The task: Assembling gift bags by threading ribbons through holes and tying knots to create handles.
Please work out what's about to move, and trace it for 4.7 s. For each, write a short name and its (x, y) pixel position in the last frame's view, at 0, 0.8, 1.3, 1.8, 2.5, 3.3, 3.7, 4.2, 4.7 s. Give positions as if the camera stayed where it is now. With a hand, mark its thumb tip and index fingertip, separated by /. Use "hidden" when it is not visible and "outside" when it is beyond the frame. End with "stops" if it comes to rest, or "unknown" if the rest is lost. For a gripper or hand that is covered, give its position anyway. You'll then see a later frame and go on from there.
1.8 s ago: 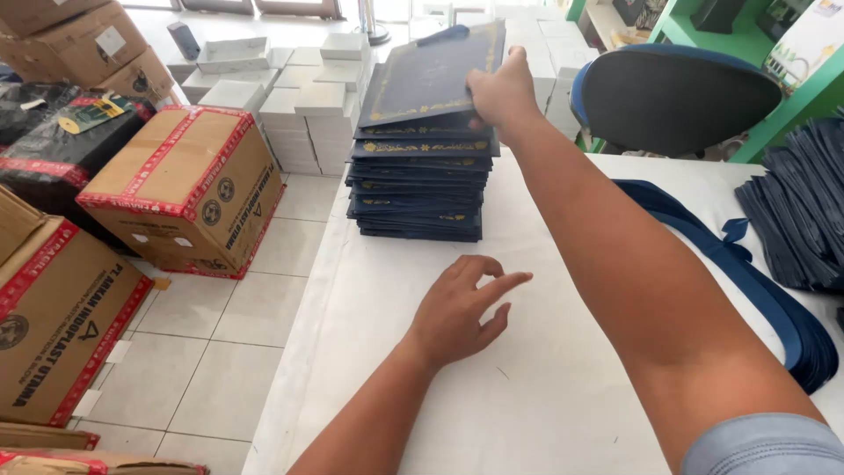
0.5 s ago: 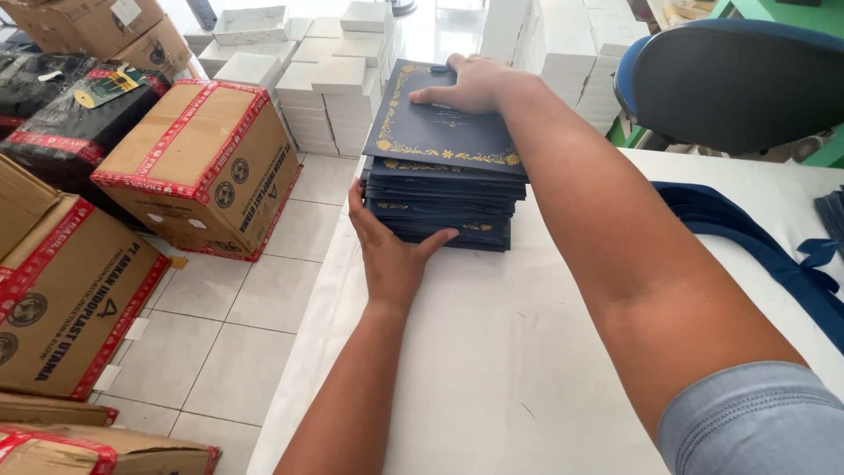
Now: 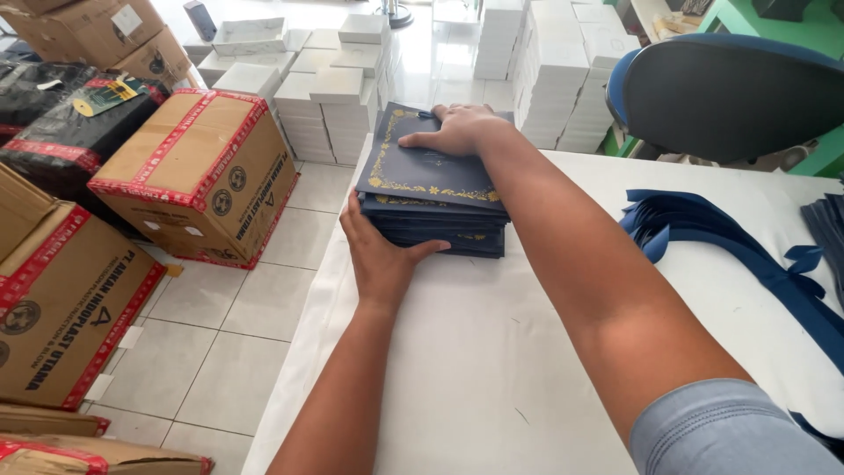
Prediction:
navy gift bag with Thank You print and ribbon handle: (438, 156) (430, 150) (437, 156) (453, 143) stops
single blue satin ribbon: hidden hidden hidden hidden hidden hidden hidden outside (737, 337)
left hand: (445, 242)/(352, 186) (445, 242)/(349, 191) (467, 243)/(412, 177) (443, 208)/(416, 169) (498, 331)/(504, 282) (643, 460)/(646, 423) outside outside/(709, 390) (591, 378)/(575, 378)
right hand: (398, 137)/(437, 110) (392, 136)/(438, 105) (395, 136)/(436, 113) (587, 23)/outside outside outside (799, 310)/(836, 310) outside (801, 329)/(782, 347)

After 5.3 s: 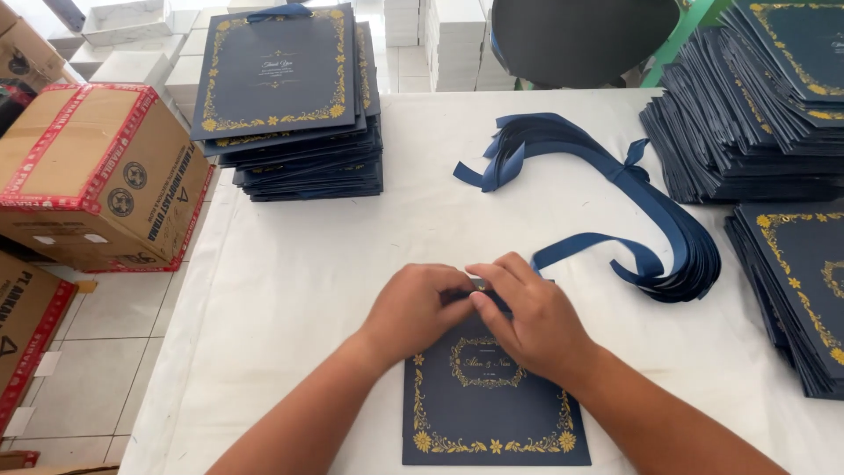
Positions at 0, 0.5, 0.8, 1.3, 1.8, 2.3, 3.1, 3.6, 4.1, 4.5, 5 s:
navy gift bag with gold wreath and names: (488, 362) (488, 362) (488, 362) (488, 362) (488, 362) (488, 362) (488, 362) (488, 362) (488, 362) (487, 370) (474, 375)
single blue satin ribbon: (554, 251) (556, 250) (559, 249) (556, 251) (557, 249) (559, 247) (559, 247) (560, 245) (563, 245) (626, 251) (597, 269)
left hand: (479, 305)/(475, 296) (474, 282)/(478, 263) (478, 285)/(478, 264) (474, 284)/(478, 272) (476, 277)/(480, 267) (481, 279)/(481, 272) (471, 291)/(480, 285) (469, 284)/(481, 259) (482, 279)/(487, 278) (490, 328)/(478, 281) (452, 324)/(466, 288)
right hand: (475, 297)/(471, 271) (481, 285)/(480, 271) (490, 273)/(489, 275) (485, 276)/(481, 277) (487, 279)/(482, 278) (489, 278)/(487, 276) (492, 266)/(478, 286) (490, 279)/(490, 280) (491, 276)/(490, 280) (694, 188)/(691, 198) (486, 289)/(495, 296)

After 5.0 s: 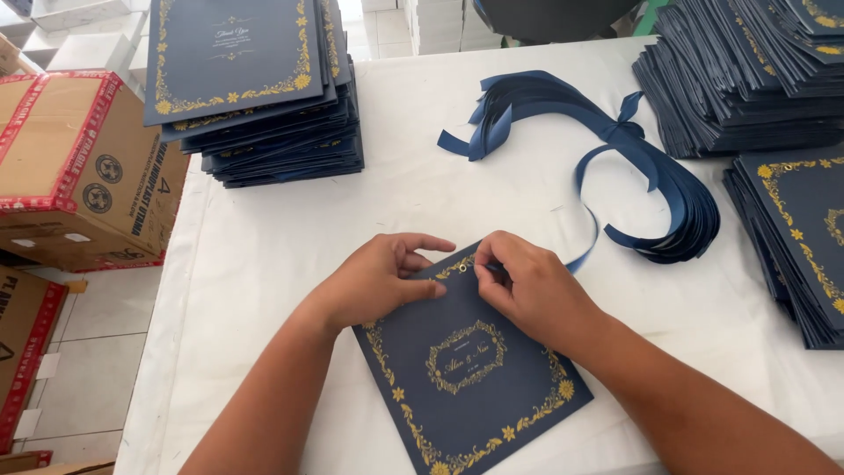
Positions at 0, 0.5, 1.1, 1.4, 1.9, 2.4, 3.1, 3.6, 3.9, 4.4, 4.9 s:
navy gift bag with gold wreath and names: (467, 356) (462, 379) (469, 384) (469, 385) (468, 382) (466, 379) (461, 378) (469, 381) (460, 376) (548, 366) (553, 373)
single blue satin ribbon: (591, 237) (578, 237) (577, 240) (577, 240) (576, 239) (567, 230) (484, 289) (446, 237) (427, 237) (442, 254) (500, 276)
left hand: (440, 306)/(454, 267) (430, 302)/(448, 293) (454, 304)/(457, 290) (454, 304)/(460, 290) (453, 298)/(456, 286) (451, 289)/(451, 277) (365, 212)/(371, 193) (475, 269)/(464, 269) (436, 213)/(462, 223) (275, 179)/(350, 196) (475, 258)/(504, 231)
right hand: (475, 266)/(486, 272) (464, 285)/(476, 290) (465, 290)/(474, 295) (464, 294)/(474, 299) (468, 290)/(473, 298) (456, 290)/(457, 283) (464, 319)/(461, 264) (477, 263)/(478, 250) (454, 309)/(454, 270) (554, 306)/(540, 266) (481, 289)/(484, 299)

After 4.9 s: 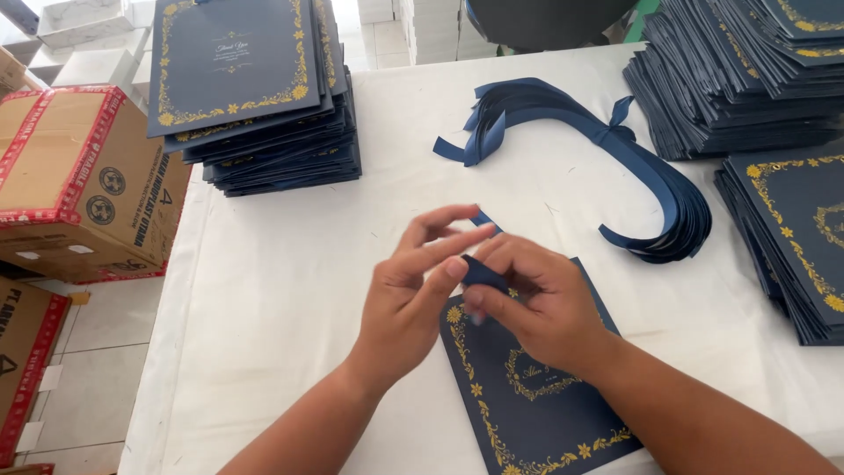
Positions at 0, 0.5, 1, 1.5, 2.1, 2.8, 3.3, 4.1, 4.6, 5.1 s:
navy gift bag with gold wreath and names: (541, 368) (541, 368) (541, 368) (541, 368) (541, 368) (541, 368) (541, 368) (525, 365) (524, 365) (519, 370)
single blue satin ribbon: (488, 274) (502, 276) (501, 273) (506, 280) (499, 275) (509, 273) (520, 281) (522, 259) (524, 260) (516, 263)
left hand: (462, 257)/(490, 230) (469, 259)/(461, 278) (465, 267)/(469, 254) (469, 270)/(472, 259) (460, 272)/(472, 262) (463, 266)/(466, 256) (477, 269)/(469, 246) (458, 314)/(459, 302) (441, 287)/(470, 297) (455, 330)/(460, 312)
right hand: (469, 288)/(473, 297) (478, 271)/(480, 256) (476, 270)/(473, 265) (478, 269)/(475, 264) (493, 252)/(471, 248) (474, 263)/(475, 263) (484, 272)/(485, 272) (475, 304)/(480, 307) (473, 302)/(480, 304) (464, 321)/(470, 319)

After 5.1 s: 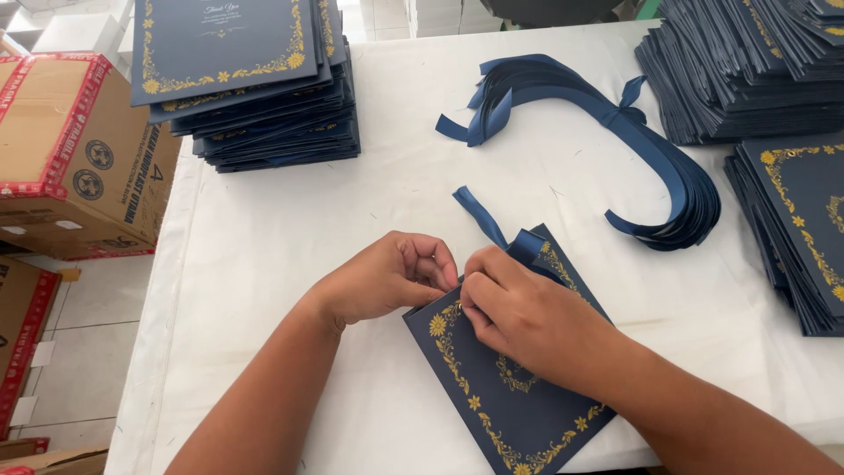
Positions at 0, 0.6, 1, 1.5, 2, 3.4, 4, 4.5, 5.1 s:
navy gift bag with gold wreath and names: (524, 358) (526, 361) (532, 367) (457, 382) (459, 378) (456, 373) (454, 373) (455, 371) (470, 381)
single blue satin ribbon: (524, 248) (527, 250) (496, 324) (443, 316) (444, 318) (436, 294) (437, 298) (443, 301) (449, 301)
left hand: (458, 316)/(464, 297) (460, 313)/(462, 295) (445, 301)/(451, 292) (370, 212)/(369, 177) (394, 265)/(383, 273) (390, 253)/(381, 260) (389, 251)/(381, 260) (393, 242)/(381, 257) (403, 237)/(392, 252)
right hand: (468, 306)/(474, 304) (475, 309)/(484, 309) (482, 356)/(460, 280) (445, 328)/(446, 254) (482, 259)/(491, 264) (478, 281)/(474, 282) (470, 319)/(473, 288) (465, 276)/(449, 262) (472, 238)/(483, 246)

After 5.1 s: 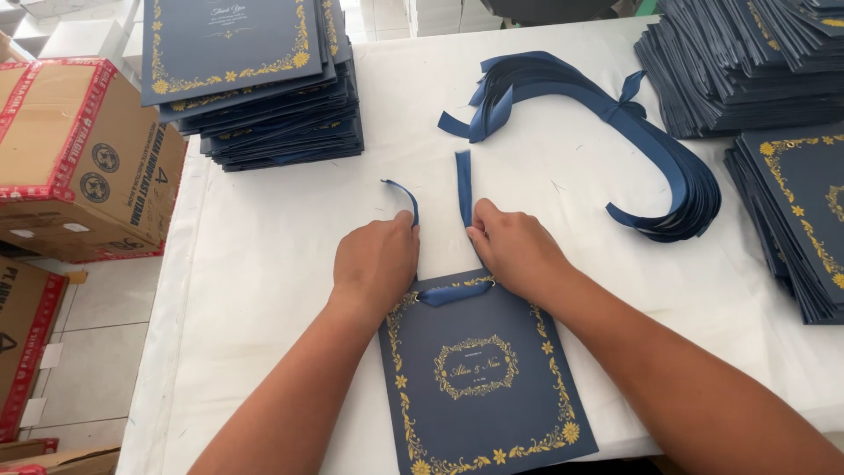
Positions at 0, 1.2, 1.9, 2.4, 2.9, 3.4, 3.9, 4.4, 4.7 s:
navy gift bag with gold wreath and names: (475, 367) (475, 357) (475, 357) (475, 357) (475, 357) (475, 357) (468, 342) (475, 299) (478, 280)
single blue satin ribbon: (452, 293) (451, 227) (456, 234) (460, 226) (459, 232) (455, 225) (439, 214) (429, 188) (432, 188)
left hand: (407, 230)/(396, 246) (436, 181)/(434, 170) (447, 172)/(461, 187) (421, 160)/(448, 152) (448, 193)/(447, 178) (424, 156)/(434, 161) (402, 141)/(410, 149) (377, 140)/(377, 152) (421, 175)/(413, 158)
right hand: (475, 231)/(485, 239) (444, 199)/(449, 173) (446, 187)/(459, 184) (447, 180)/(441, 189) (439, 195)/(436, 201) (446, 200)/(460, 194) (435, 218)/(438, 208) (451, 192)/(441, 201) (451, 190)/(446, 194)

